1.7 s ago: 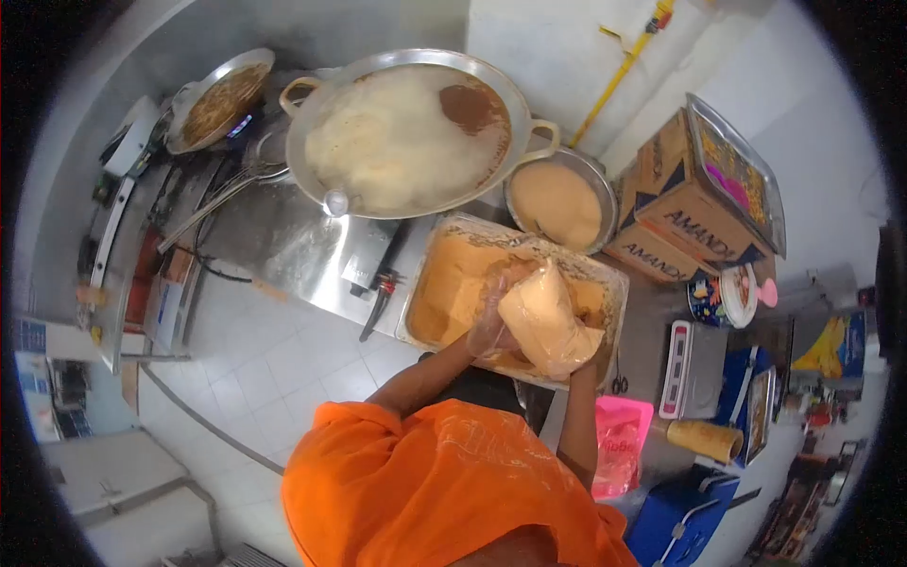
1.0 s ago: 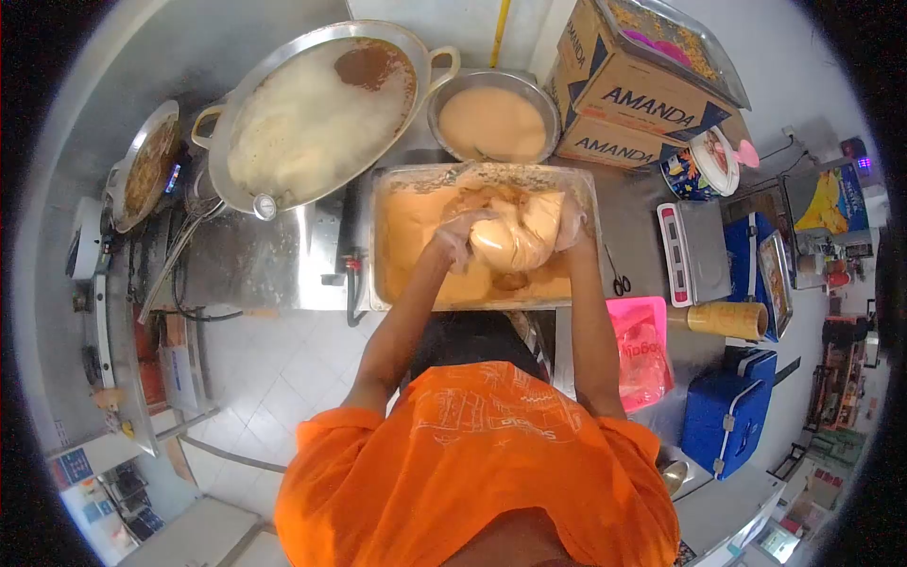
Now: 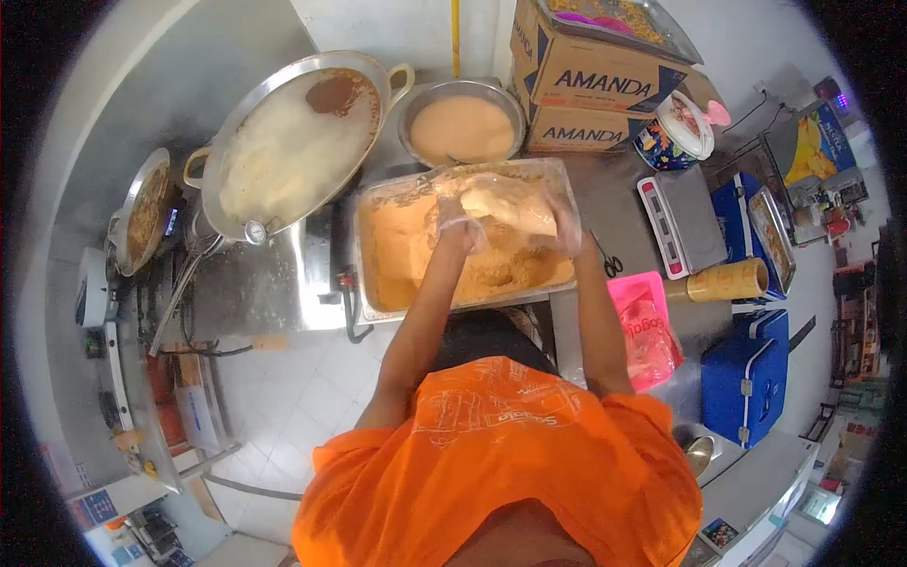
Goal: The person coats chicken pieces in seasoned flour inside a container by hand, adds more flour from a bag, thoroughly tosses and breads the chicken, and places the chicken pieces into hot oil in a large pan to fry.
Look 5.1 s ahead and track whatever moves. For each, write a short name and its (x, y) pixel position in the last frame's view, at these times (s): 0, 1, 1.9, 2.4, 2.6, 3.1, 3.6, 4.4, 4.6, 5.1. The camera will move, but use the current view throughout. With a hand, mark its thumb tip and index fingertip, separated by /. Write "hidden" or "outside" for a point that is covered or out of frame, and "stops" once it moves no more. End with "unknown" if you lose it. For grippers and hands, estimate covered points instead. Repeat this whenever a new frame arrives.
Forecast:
clear plastic flour bag: (507, 204) (495, 209) (495, 203) (497, 195) (496, 196) (488, 228) (500, 218) (490, 204) stops
left hand: (461, 185)/(467, 181) (458, 228)/(444, 189) (448, 191)/(448, 184) (446, 184)/(447, 182) (442, 190)/(438, 178) (450, 237)/(440, 218) (455, 228)/(449, 213) (442, 235)/(439, 204) (444, 237)/(433, 200) (449, 239)/(443, 186)
right hand: (546, 196)/(526, 196) (533, 199)/(533, 174) (536, 200)/(542, 191) (546, 195)/(547, 191) (550, 183)/(554, 179) (532, 202)/(529, 212) (536, 186)/(539, 187) (543, 172)/(542, 168) (543, 173)/(541, 167) (547, 182)/(555, 179)

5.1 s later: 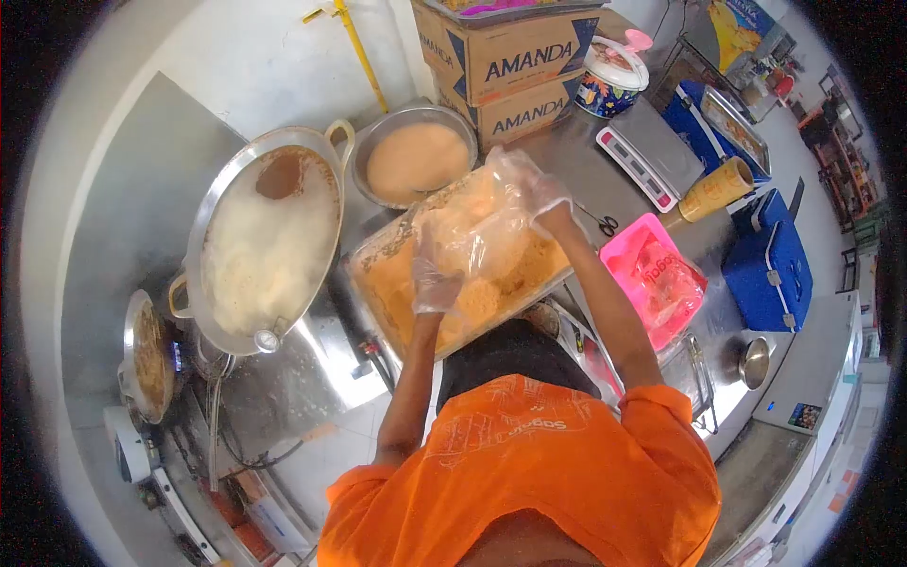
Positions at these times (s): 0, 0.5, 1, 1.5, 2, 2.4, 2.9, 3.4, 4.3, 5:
clear plastic flour bag: (479, 221) (483, 215) (478, 207) (476, 268) (449, 398) (527, 370) hidden hidden hidden hidden
left hand: (455, 272)/(428, 224) (457, 268)/(446, 222) (467, 266)/(432, 226) (477, 282)/(473, 267) (457, 403)/(454, 387) (529, 370)/(531, 366) (544, 383)/(542, 375) (483, 338)/(467, 317) (455, 260)/(448, 250) (429, 244)/(420, 233)
right hand: (522, 178)/(526, 172) (528, 197)/(528, 181) (532, 174)/(526, 161) (469, 263)/(464, 244) (575, 435)/(570, 424) (596, 464)/(596, 457) (573, 345)/(573, 328) (457, 262)/(460, 241) (489, 250)/(493, 244) (464, 224)/(471, 223)

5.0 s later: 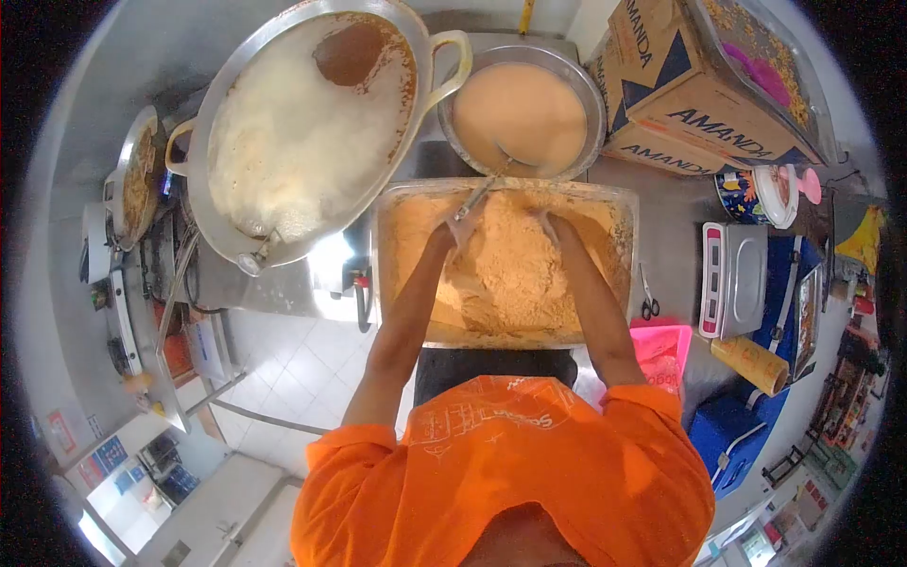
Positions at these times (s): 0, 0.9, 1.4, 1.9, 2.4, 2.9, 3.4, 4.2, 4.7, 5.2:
heap of flour-coated chicken pieces: (507, 258) (495, 260) (504, 262) (502, 265) (489, 273) (503, 252) (510, 255) (510, 254) (483, 268) (499, 258)
left hand: (480, 217)/(478, 197) (489, 283)/(481, 248) (494, 280)/(497, 256) (435, 228)/(421, 206) (450, 260)/(453, 237) (477, 289)/(487, 249) (450, 304)/(446, 262) (440, 234)/(426, 202) (463, 296)/(440, 252) (480, 279)/(482, 228)
right hand: (529, 218)/(536, 216) (514, 286)/(518, 257) (531, 268)/(533, 258) (577, 220)/(583, 211) (529, 268)/(526, 251) (530, 252)/(524, 256) (566, 281)/(564, 267) (569, 212)/(575, 206) (503, 287)/(501, 251) (520, 236)/(518, 236)

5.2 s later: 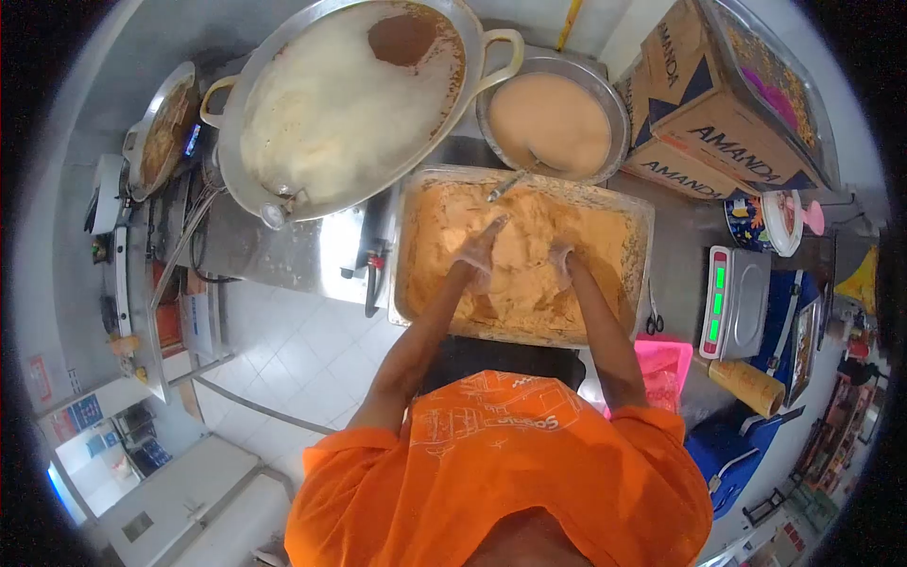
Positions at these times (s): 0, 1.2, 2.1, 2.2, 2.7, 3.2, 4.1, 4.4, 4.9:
heap of flour-coated chicken pieces: (516, 255) (515, 252) (514, 258) (512, 256) (509, 255) (497, 262) (481, 267) (505, 268) (516, 262)
left hand: (496, 273)/(504, 223) (460, 203)/(447, 186) (481, 270)/(491, 250) (490, 285)/(496, 257) (444, 292)/(437, 247) (476, 272)/(468, 242) (462, 305)/(455, 278) (474, 274)/(466, 241) (459, 299)/(468, 260)
right hand: (539, 236)/(535, 237) (575, 203)/(580, 198) (549, 259)/(544, 250) (533, 256)/(533, 248) (578, 294)/(580, 270) (517, 279)/(516, 245) (498, 284)/(487, 259) (531, 241)/(537, 237) (587, 280)/(596, 274)

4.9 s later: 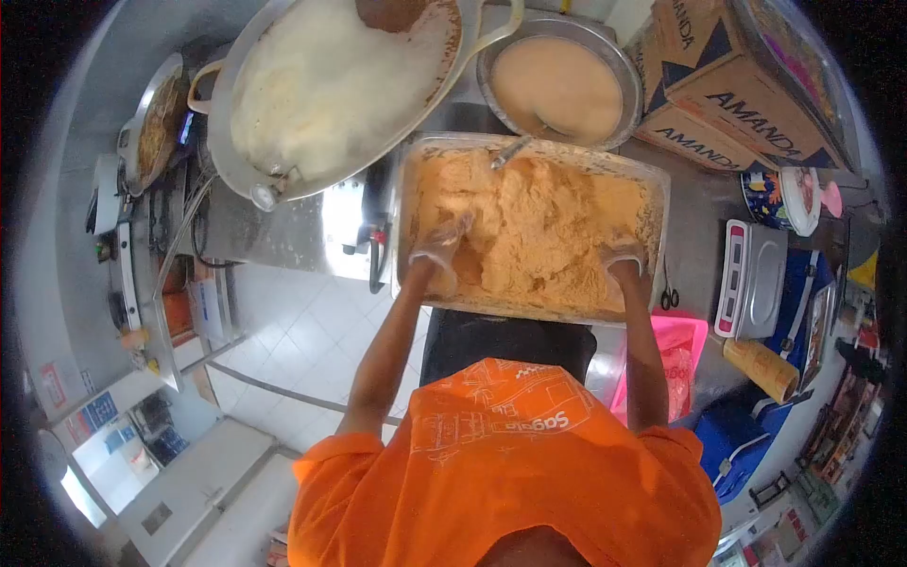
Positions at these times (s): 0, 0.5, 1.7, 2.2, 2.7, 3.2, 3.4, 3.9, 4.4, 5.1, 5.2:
heap of flour-coated chicken pieces: (524, 232) (525, 221) (518, 244) (506, 234) (519, 227) (525, 227) (513, 227) (495, 237) (501, 241) (493, 267) (503, 259)
left hand: (465, 272)/(474, 232) (501, 264)/(502, 248) (460, 252)/(461, 236) (472, 278)/(482, 215) (506, 258)/(515, 228) (457, 176)/(449, 159) (478, 181)/(472, 162) (476, 255)/(463, 247) (453, 259)/(465, 268) (472, 305)/(474, 295) (477, 300)/(476, 288)
right hand: (600, 251)/(609, 245) (557, 233)/(554, 221) (590, 228)/(591, 210) (540, 244)/(540, 218) (555, 241)/(556, 231) (594, 184)/(595, 177) (520, 176)/(525, 176) (492, 233)/(484, 208) (482, 237)/(479, 214) (490, 271)/(493, 249) (509, 264)/(513, 244)

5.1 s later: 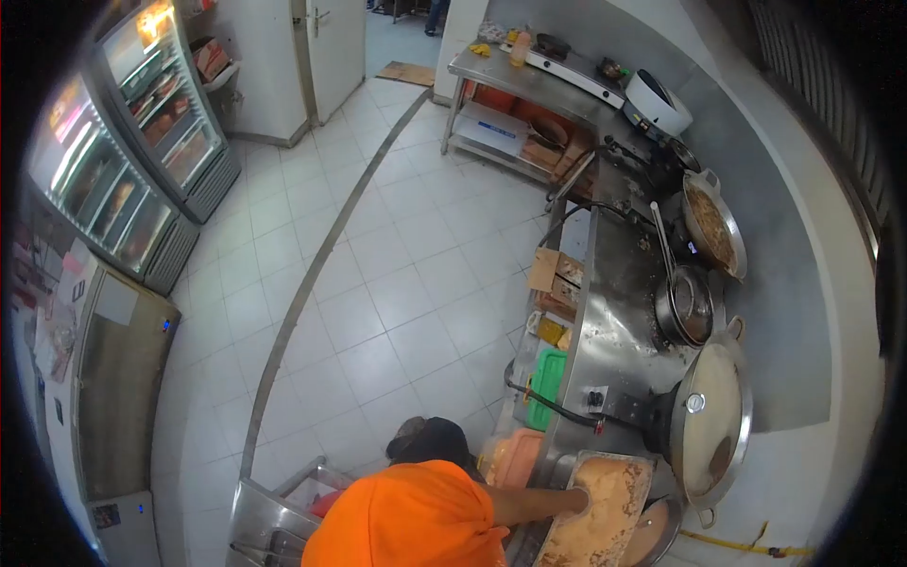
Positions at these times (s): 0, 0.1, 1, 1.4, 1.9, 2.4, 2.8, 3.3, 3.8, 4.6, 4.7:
heap of flour-coated chicken pieces: (590, 522) (591, 525) (573, 510) (572, 522) (584, 508) (578, 518) (572, 525) (575, 524) (575, 526) (569, 521) (584, 518)
left hand: (585, 517)/(576, 511) (584, 519)/(577, 512) (565, 529)/(574, 521) (616, 490)/(619, 479) (571, 510)/(577, 502) (605, 497)/(608, 482) (581, 510)/(583, 501) (580, 532)/(590, 513) (577, 534)/(584, 536) (605, 499)/(606, 487) (600, 506)/(609, 491)
right hand: (571, 512)/(579, 511) (571, 523)/(577, 522) (518, 548)/(518, 549) (575, 565)/(570, 565) (577, 525)/(579, 522) (599, 507)/(591, 510) (568, 563)/(559, 560) (547, 552)/(549, 550) (556, 545)/(549, 541) (598, 529)/(587, 523) (594, 526)/(591, 517)

